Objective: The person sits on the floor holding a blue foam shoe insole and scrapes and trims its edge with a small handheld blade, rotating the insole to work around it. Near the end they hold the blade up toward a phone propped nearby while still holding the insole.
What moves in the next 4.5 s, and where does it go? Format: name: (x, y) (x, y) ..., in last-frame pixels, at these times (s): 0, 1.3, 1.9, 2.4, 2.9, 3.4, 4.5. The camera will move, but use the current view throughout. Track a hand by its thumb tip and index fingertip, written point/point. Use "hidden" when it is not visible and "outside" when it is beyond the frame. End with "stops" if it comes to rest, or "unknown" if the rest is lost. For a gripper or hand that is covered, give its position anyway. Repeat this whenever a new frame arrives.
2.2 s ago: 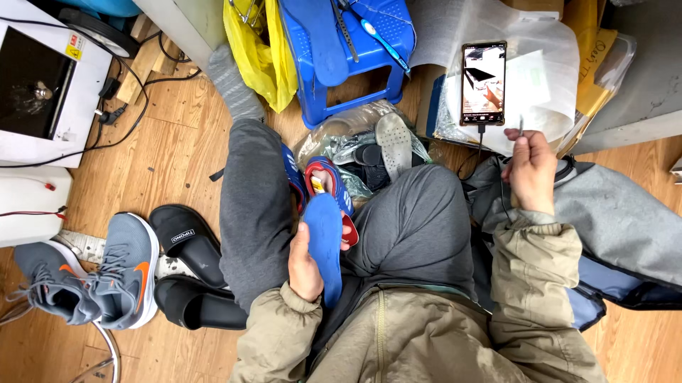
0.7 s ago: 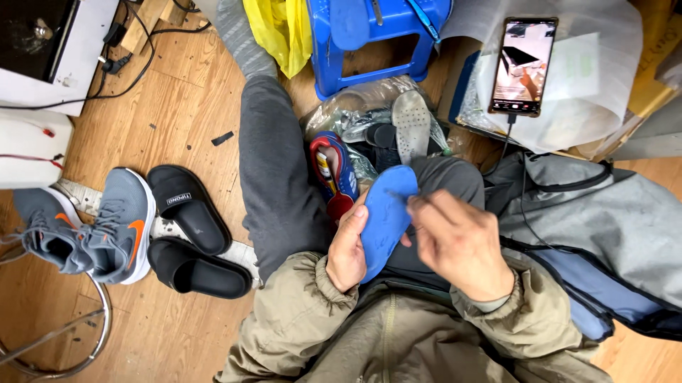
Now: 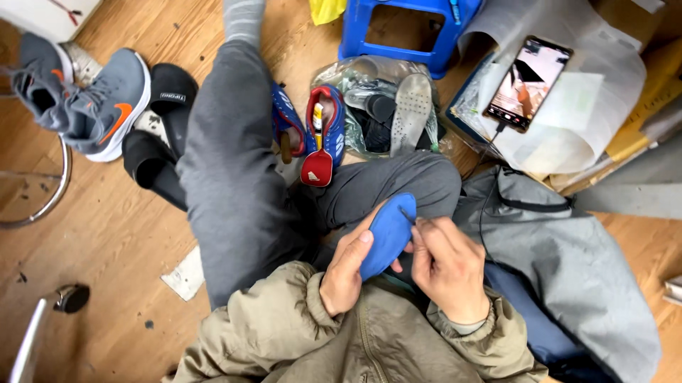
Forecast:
blue foam insole: (387, 234) (347, 259) (404, 247) (462, 241) (459, 246) (444, 257) (483, 224)
small wooden-handled blade: (415, 220) (365, 232) (463, 246) (504, 239) (504, 244) (485, 244) (461, 230)
left hand: (368, 234)/(393, 198) (324, 252)/(350, 218) (403, 243)/(402, 185) (459, 218)/(479, 214) (455, 249)/(463, 249) (437, 277)/(460, 227) (447, 252)/(463, 205)
right hand: (416, 226)/(410, 228) (381, 245)/(371, 235) (470, 254)/(472, 245) (511, 248)/(500, 235) (509, 246)/(501, 238) (495, 253)/(478, 242) (466, 246)/(473, 232)

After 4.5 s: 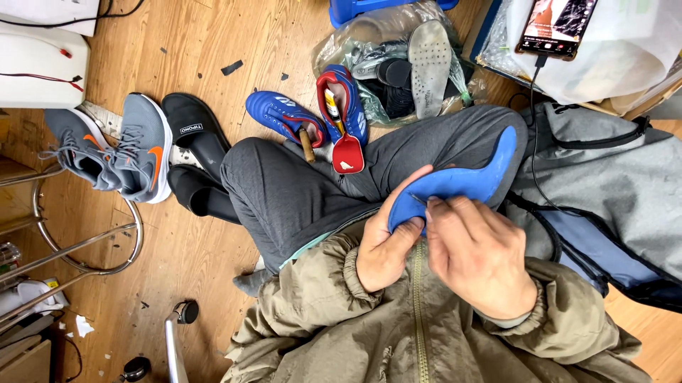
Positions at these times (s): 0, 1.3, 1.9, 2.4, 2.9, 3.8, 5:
blue foam insole: (453, 187) (464, 186) (466, 184) (466, 187) (467, 183) (464, 188) (464, 191)
small wooden-handled blade: (424, 202) (421, 210) (429, 202) (424, 208) (442, 198) (426, 214) (430, 213)
right hand: (435, 216)/(434, 203) (433, 222)/(429, 209) (440, 212)/(440, 206) (436, 222)/(432, 209) (450, 207)/(451, 208) (437, 225)/(434, 224) (443, 215)/(440, 225)

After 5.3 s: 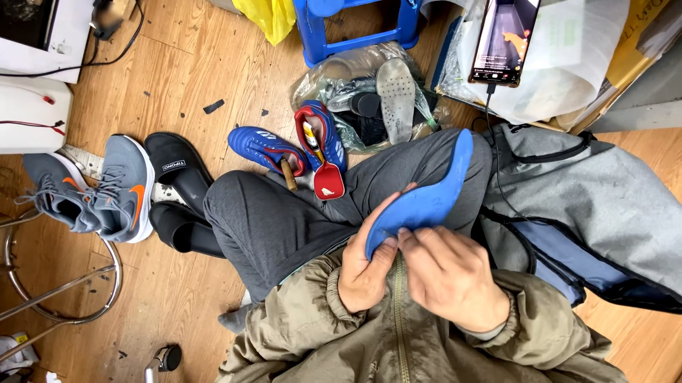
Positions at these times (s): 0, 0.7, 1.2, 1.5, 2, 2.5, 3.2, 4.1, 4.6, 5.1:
blue foam insole: (428, 203) (424, 203) (423, 196) (420, 195) (424, 192) (419, 193) (454, 195) (420, 185) stops
small wooden-handled blade: (396, 232) (395, 233) (411, 210) (405, 212) (411, 201) (417, 199) (485, 217) (415, 220) (416, 220) (424, 215)
left hand: (399, 244)/(399, 196) (398, 242)/(394, 194) (395, 240)/(393, 194) (395, 240)/(391, 193) (389, 241)/(383, 199) (391, 243)/(385, 203) (396, 273)/(416, 218) (404, 287)/(400, 194) (401, 282)/(402, 197) (404, 284)/(404, 199)
right hand: (417, 232)/(413, 237) (413, 242)/(409, 242) (422, 213)/(422, 222) (417, 216)/(413, 219) (423, 208)/(425, 213) (425, 205)/(428, 210) (481, 204)/(471, 195) (434, 229)/(424, 222) (435, 227)/(424, 222) (443, 224)/(431, 214)

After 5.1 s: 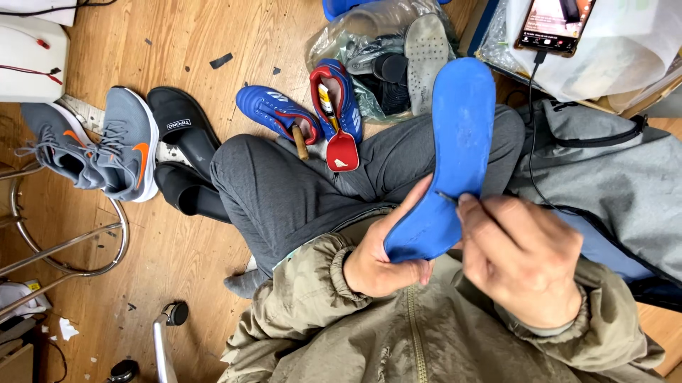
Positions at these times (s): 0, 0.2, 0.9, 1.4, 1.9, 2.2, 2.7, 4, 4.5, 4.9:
blue foam insole: (456, 165) (455, 164) (458, 161) (461, 163) (451, 163) (451, 163) (450, 164) (444, 165) (445, 156) (452, 166)
small wooden-handled blade: (454, 200) (448, 205) (445, 207) (459, 192) (433, 214) (427, 217) (427, 218) (440, 200) (425, 223) (446, 199)
left hand: (422, 272)/(430, 179) (420, 270)/(428, 179) (418, 267)/(431, 179) (424, 266)/(433, 177) (416, 260)/(428, 174) (417, 269)/(432, 173) (413, 259)/(429, 177) (419, 258)/(426, 174) (412, 252)/(425, 172) (418, 259)/(431, 174)
right hand: (475, 212)/(463, 200) (471, 218)/(459, 206) (462, 215)/(454, 208) (472, 196)/(470, 194) (452, 221)/(442, 215) (429, 232)/(438, 217) (441, 236)/(437, 215) (462, 210)/(451, 201) (432, 236)/(435, 222) (467, 208)/(457, 199)

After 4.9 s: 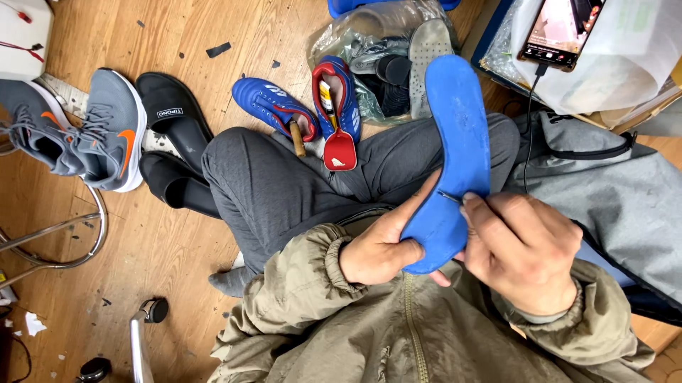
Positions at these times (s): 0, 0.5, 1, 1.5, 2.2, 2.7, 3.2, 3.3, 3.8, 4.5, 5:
blue foam insole: (462, 168) (455, 158) (449, 155) (448, 154) (452, 161) (447, 157) (454, 163) (452, 158) (454, 159) (454, 155) (442, 199)
small wooden-handled blade: (457, 200) (436, 211) (427, 214) (422, 219) (430, 223) (429, 219) (441, 204) (426, 224) (432, 217) (432, 220) (493, 191)
left hand: (423, 259)/(440, 174) (419, 255)/(433, 170) (414, 251)/(428, 169) (412, 246)/(435, 163) (418, 253)/(431, 172) (415, 254)/(424, 170) (418, 255)/(431, 169) (411, 253)/(428, 167) (417, 253)/(431, 168) (417, 252)/(430, 169) (381, 264)/(419, 210)
right hand: (477, 210)/(469, 201) (456, 215)/(447, 210) (451, 225)/(435, 213) (425, 243)/(430, 221) (438, 238)/(443, 220) (431, 227)/(441, 216) (461, 206)/(455, 203) (422, 239)/(437, 223) (423, 230)/(443, 214) (426, 233)/(442, 216) (483, 171)/(477, 170)

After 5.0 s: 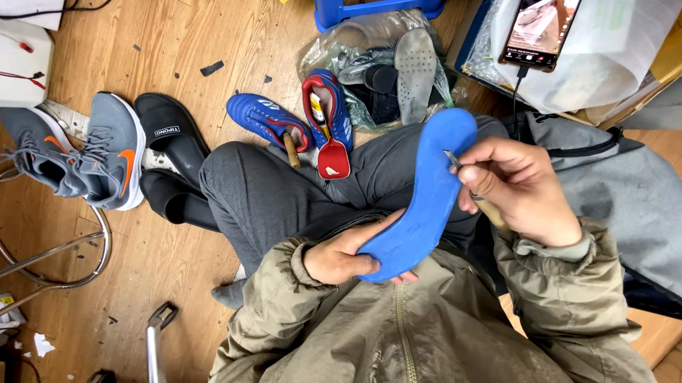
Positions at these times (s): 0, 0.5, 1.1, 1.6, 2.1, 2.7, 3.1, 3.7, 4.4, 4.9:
blue foam insole: (429, 202) (398, 222) (397, 226) (385, 239) (381, 244) (381, 245) (379, 246) (374, 247) stops
small wooden-handled blade: (476, 193) (470, 179) (443, 205) (444, 205) (448, 197) (433, 213) (429, 208) (435, 210) (452, 198) (419, 225)
left hand: (373, 269)/(407, 214) (385, 230)/(421, 249) (375, 229)/(423, 246) (375, 216)/(413, 252) (383, 225)/(423, 225) (380, 219)/(428, 203) (379, 218)/(425, 193) (372, 213)/(421, 210) (368, 214)/(420, 215) (369, 216)/(422, 207)
right hand: (466, 174)/(460, 173) (475, 185)/(478, 182) (465, 206)/(450, 202) (465, 206)/(453, 201) (475, 195)/(460, 195) (443, 221)/(434, 219) (437, 212)/(431, 209) (438, 205)/(446, 212) (468, 201)/(461, 194) (432, 220)/(426, 222)

